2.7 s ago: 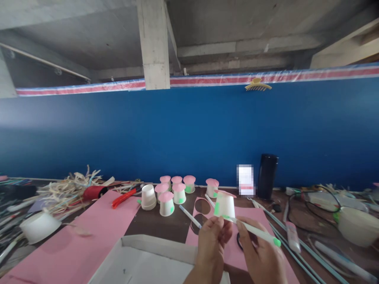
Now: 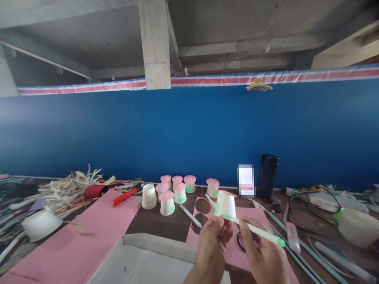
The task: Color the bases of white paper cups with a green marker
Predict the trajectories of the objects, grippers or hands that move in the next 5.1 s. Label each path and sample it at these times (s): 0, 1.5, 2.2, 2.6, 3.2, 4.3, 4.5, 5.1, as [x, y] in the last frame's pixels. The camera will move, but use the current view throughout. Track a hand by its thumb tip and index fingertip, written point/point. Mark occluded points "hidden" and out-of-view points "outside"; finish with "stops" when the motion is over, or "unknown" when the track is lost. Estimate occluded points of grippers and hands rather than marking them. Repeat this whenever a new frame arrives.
left hand: [222, 216]/[222, 219] [228, 217]/[226, 222] [227, 217]/[225, 221] [227, 217]/[225, 220] [228, 216]/[227, 221] [228, 218]/[230, 223] [229, 220]/[231, 226] [230, 224]/[232, 227]

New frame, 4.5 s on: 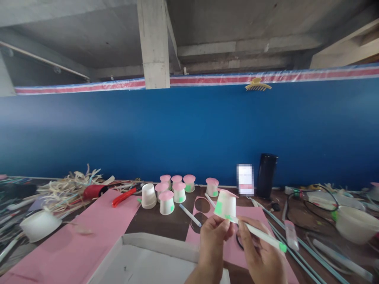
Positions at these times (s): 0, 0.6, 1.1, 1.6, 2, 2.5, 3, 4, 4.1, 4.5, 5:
white paper cup with pink top: [226, 204] [226, 205] [226, 205] [222, 203] [224, 204] [224, 204] [223, 204] [201, 195] [205, 196] [206, 197] [209, 198]
white marker with green end: [258, 233] [254, 231] [254, 230] [260, 232] [256, 230] [253, 228] [254, 229] [248, 227] [247, 229] [245, 229] [244, 229]
left hand: [228, 219]/[230, 225] [229, 223]/[231, 226] [229, 222]/[231, 226] [224, 215]/[223, 217] [224, 216]/[223, 218] [224, 216]/[222, 220] [223, 215]/[222, 218] [203, 207]/[202, 206] [206, 208]/[205, 208] [208, 209]/[207, 210] [212, 210]/[210, 211]
right hand: [242, 227]/[239, 220] [240, 226]/[237, 221] [240, 226]/[236, 221] [245, 226]/[242, 219] [242, 225]/[239, 219] [241, 225]/[239, 219] [241, 226]/[239, 219] [237, 225]/[233, 217] [236, 226]/[232, 218] [234, 226]/[230, 219] [233, 227]/[229, 218]

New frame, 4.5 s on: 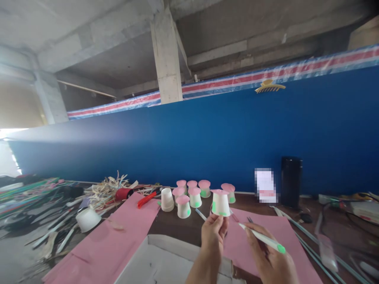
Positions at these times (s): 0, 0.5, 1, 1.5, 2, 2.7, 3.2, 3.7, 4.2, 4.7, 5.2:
white paper cup with pink top: [220, 203] [224, 204] [229, 207] [206, 194] [219, 201] [234, 207] [234, 208] [234, 208] [234, 207] [230, 206] [220, 203]
white marker with green end: [262, 237] [261, 238] [262, 239] [260, 240] [254, 241] [262, 236] stops
left hand: [223, 214]/[222, 215] [227, 216]/[225, 216] [231, 219]/[231, 219] [210, 208]/[208, 208] [219, 213]/[218, 212] [231, 219]/[230, 220] [231, 219]/[230, 222] [230, 220]/[231, 222] [230, 219]/[231, 222] [229, 218]/[228, 220] [223, 215]/[221, 217]
right hand: [249, 233]/[245, 225] [249, 234]/[245, 225] [250, 235]/[245, 226] [247, 236]/[242, 227] [244, 238]/[239, 230] [251, 232]/[247, 223] [251, 233]/[247, 225] [250, 232]/[247, 225] stops

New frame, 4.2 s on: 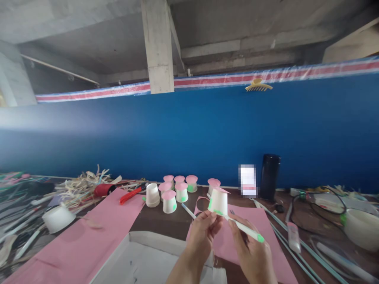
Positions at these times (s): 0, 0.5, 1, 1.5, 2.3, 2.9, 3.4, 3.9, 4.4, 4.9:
white paper cup with pink top: [219, 201] [215, 201] [205, 197] [201, 196] [192, 193] [223, 203] [228, 206] [230, 207] [234, 206] [222, 199]
white marker with green end: [242, 227] [243, 228] [242, 229] [238, 230] [236, 231] [252, 226] [255, 228] [260, 230] [264, 230] [263, 228]
left hand: [215, 213]/[215, 215] [213, 211]/[213, 213] [208, 208]/[206, 211] [207, 208]/[204, 210] [200, 204]/[199, 205] [230, 220]/[233, 225] [234, 223]/[236, 228] [236, 223]/[237, 224] [227, 218]/[229, 224] [218, 212]/[220, 216]
right hand: [233, 225]/[229, 217] [232, 225]/[229, 216] [231, 225]/[228, 216] [228, 227]/[225, 216] [225, 229]/[222, 219] [234, 217]/[235, 210] [237, 220]/[236, 212] [240, 218]/[245, 221] [242, 216]/[247, 219] [242, 216]/[242, 213]

